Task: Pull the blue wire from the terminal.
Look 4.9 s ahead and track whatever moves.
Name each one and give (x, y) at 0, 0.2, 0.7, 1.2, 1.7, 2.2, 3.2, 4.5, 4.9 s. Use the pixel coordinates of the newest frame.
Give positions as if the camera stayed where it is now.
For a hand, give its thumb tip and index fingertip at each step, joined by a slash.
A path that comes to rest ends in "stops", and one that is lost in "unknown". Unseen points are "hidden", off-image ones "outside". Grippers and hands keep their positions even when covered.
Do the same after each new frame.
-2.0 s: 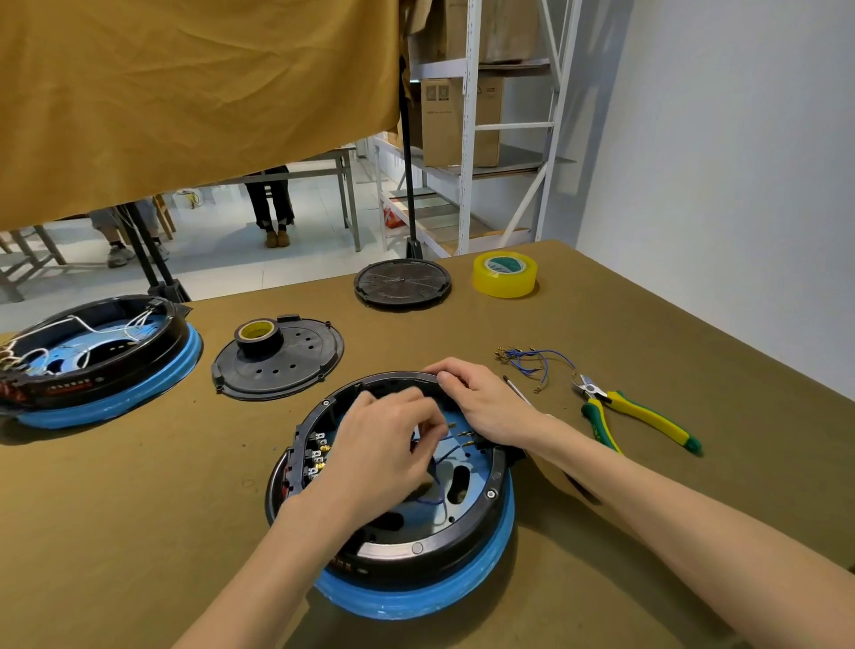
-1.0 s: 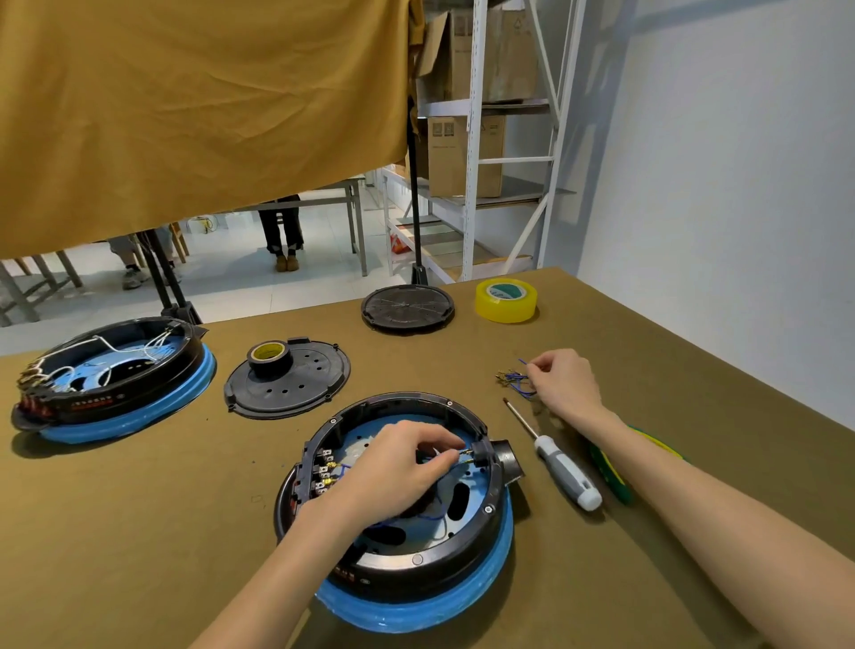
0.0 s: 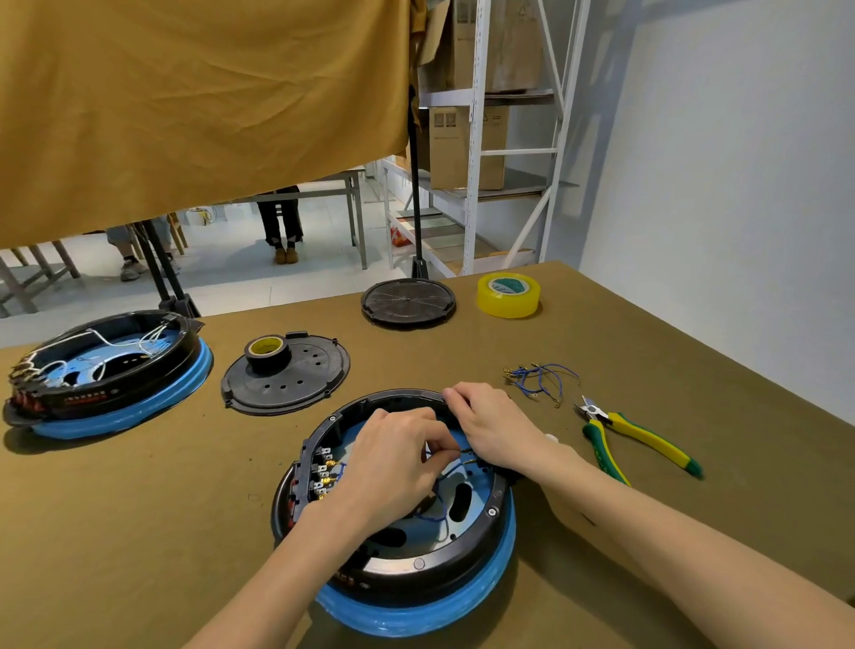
left hand: (461, 442)/(462, 444) (460, 445)/(459, 450) (443, 418)/(441, 403) (449, 439)/(441, 417) (411, 420)/(411, 419) (400, 404)/(400, 411) (473, 456)/(465, 467) stops
right hand: (444, 387)/(456, 420) (443, 387)/(453, 418) (459, 387)/(449, 402) (515, 356)/(509, 371) (430, 407)/(437, 412) (432, 396)/(438, 401) (450, 381)/(469, 422) stops

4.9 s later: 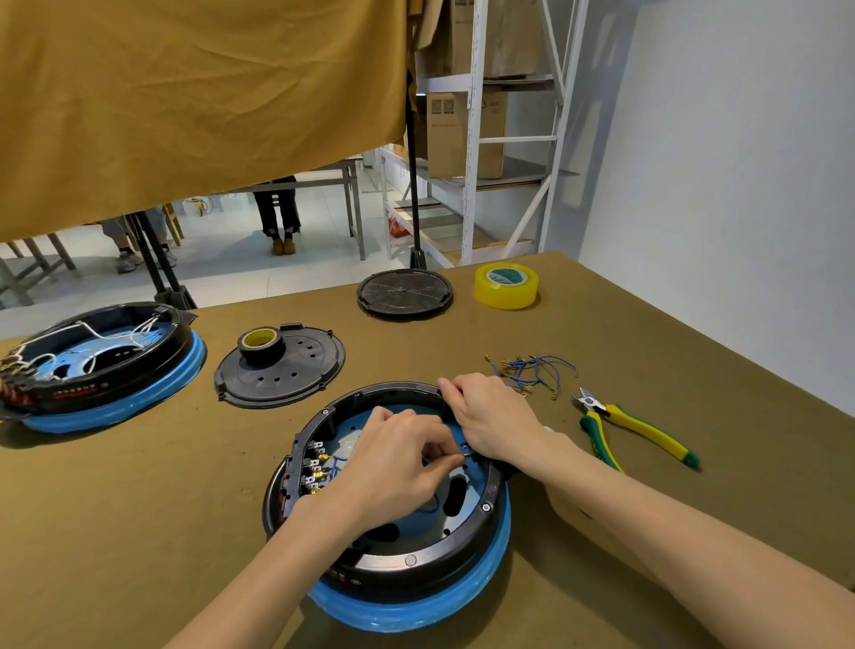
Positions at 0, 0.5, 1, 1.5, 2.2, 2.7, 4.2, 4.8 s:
blue wire with brass terminals: (432, 506) (431, 506) (398, 502) (361, 499) (396, 480) (332, 485) (447, 440) (452, 431)
left hand: (467, 449)/(458, 461) (466, 449)/(456, 463) (452, 444)/(443, 458) (420, 378)/(427, 375) (298, 423)/(321, 403) (296, 450)/(315, 413) (300, 452)/(332, 430) (301, 451)/(330, 426)
right hand: (440, 379)/(459, 414) (439, 377)/(460, 414) (440, 380)/(461, 413) (411, 415)/(395, 422) (400, 397)/(457, 429) (321, 517)/(339, 511) (330, 507)/(333, 515) (324, 489)/(325, 484)

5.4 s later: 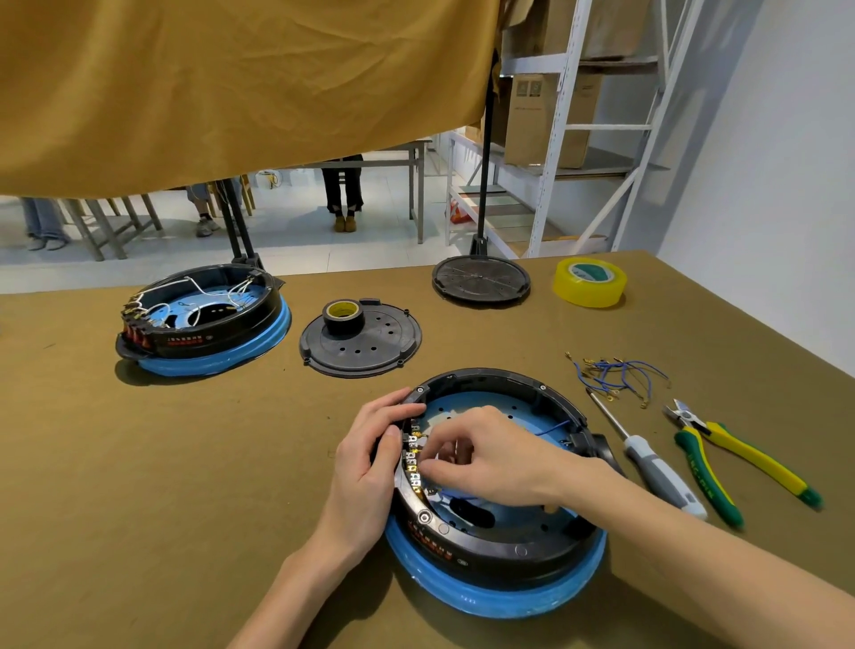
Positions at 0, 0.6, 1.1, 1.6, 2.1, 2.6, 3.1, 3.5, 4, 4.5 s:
blue wire with brass terminals: (550, 430) (553, 437) (556, 444) (555, 445) (559, 445) (559, 445) (494, 459) (445, 470) (441, 488) (439, 470)
left hand: (396, 424)/(423, 406) (395, 426)/(422, 400) (394, 424)/(421, 399) (395, 423)/(410, 386) stops
right hand: (417, 461)/(420, 469) (415, 447)/(418, 452) (413, 443)/(423, 463) (414, 443)/(423, 464) (415, 446)/(416, 459) (417, 445)/(414, 455) (417, 442)/(414, 445) (421, 428)/(417, 423) (422, 425)/(425, 445) (427, 420)/(423, 425)

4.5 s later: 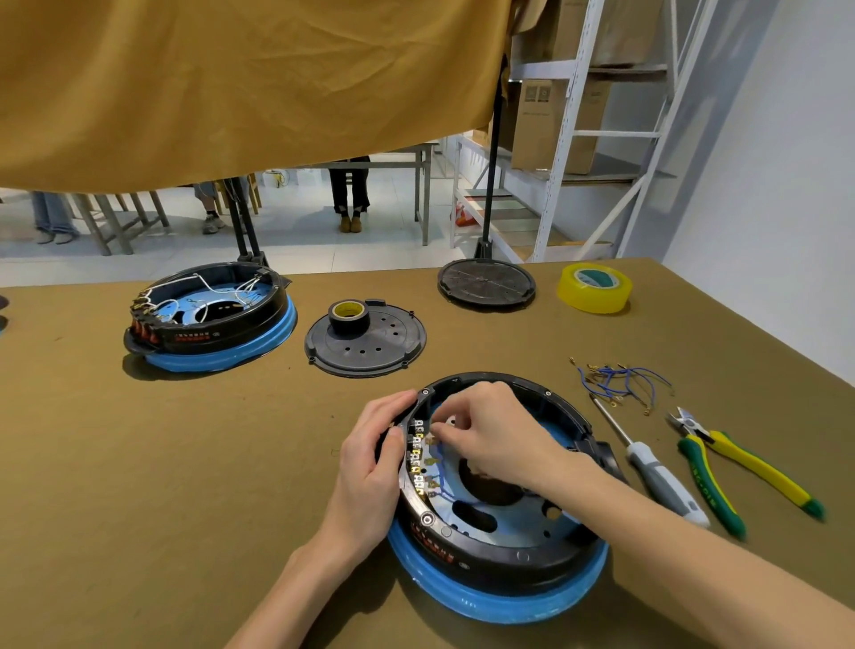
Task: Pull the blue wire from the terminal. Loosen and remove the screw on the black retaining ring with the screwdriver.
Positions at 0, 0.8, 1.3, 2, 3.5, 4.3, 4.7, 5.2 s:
round black and blue housing: (498, 494) (498, 494) (498, 494) (520, 472) (503, 458) (497, 445) stops
blue wire with brass terminals: (442, 471) (527, 305) (621, 362) hidden hidden hidden hidden hidden
left hand: (399, 424)/(416, 389) (399, 424)/(420, 391) (399, 425)/(420, 392) (439, 444)/(443, 413) (512, 509)/(495, 456) (544, 484)/(538, 448) (541, 487)/(531, 458) (542, 498)/(533, 459)
right hand: (431, 422)/(427, 426) (590, 299)/(581, 304) (670, 366)/(667, 377) (534, 373)/(528, 351) (525, 514)/(510, 474) (544, 494)/(528, 463) stops

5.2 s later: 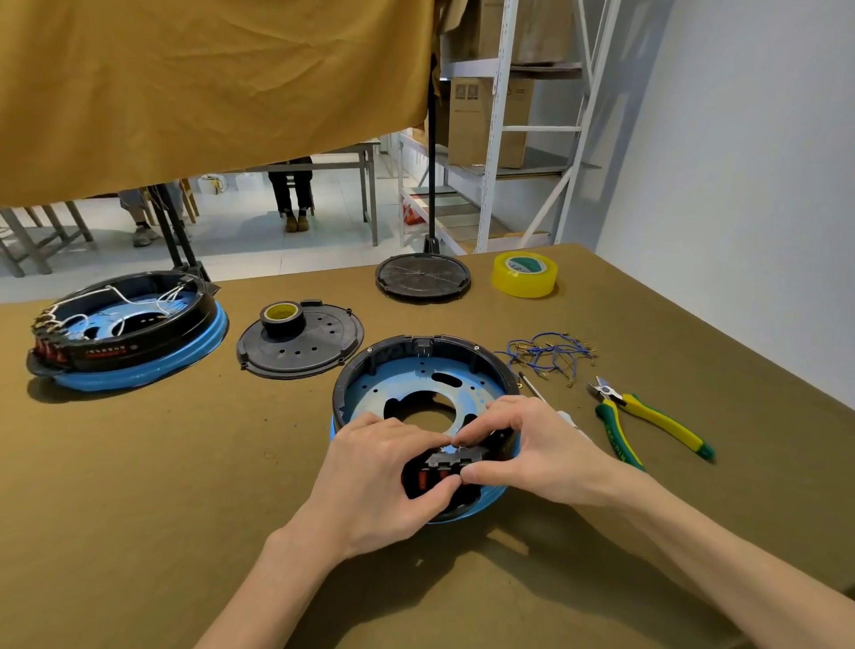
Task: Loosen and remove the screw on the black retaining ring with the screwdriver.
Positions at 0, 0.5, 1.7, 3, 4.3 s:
left hand: (461, 470)/(457, 436) (461, 470)/(456, 438) (466, 472)/(459, 441) (468, 490)/(459, 447) (460, 481)/(434, 449)
right hand: (460, 467)/(447, 441) (459, 466)/(445, 444) (460, 475)/(469, 456) (455, 469)/(465, 464) (446, 472)/(443, 452)

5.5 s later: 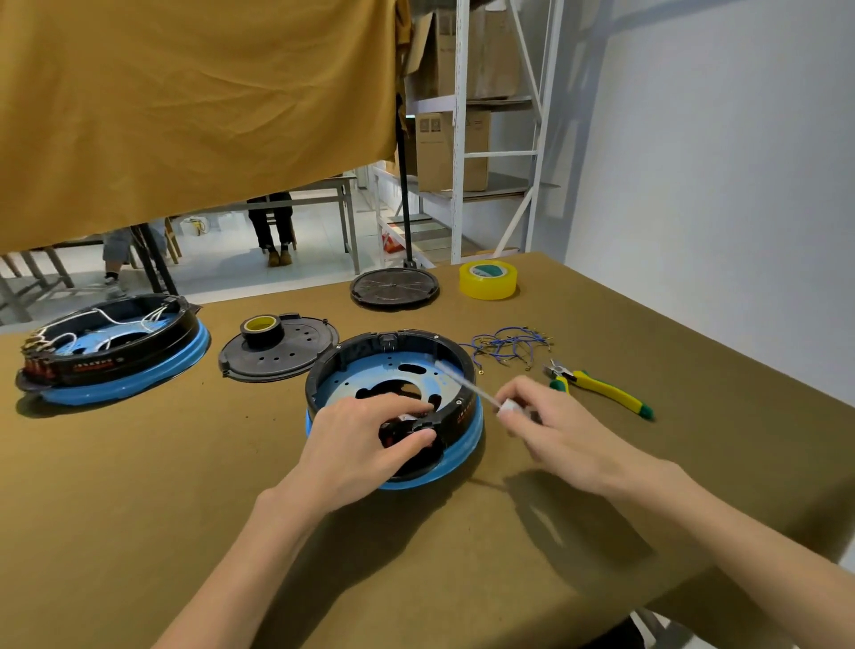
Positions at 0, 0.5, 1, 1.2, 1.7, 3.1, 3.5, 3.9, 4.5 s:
grey-handled screwdriver: (508, 407) (529, 456) (521, 447) (511, 425) (516, 447) (507, 454) (512, 422) (510, 450) (512, 450)
right hand: (497, 405)/(496, 416) (519, 455)/(526, 467) (509, 443)/(520, 458) (499, 423)/(535, 437) (490, 443)/(534, 464) (460, 442)/(525, 466) (465, 428)/(525, 430) (460, 441)/(526, 463) (465, 444)/(529, 463)

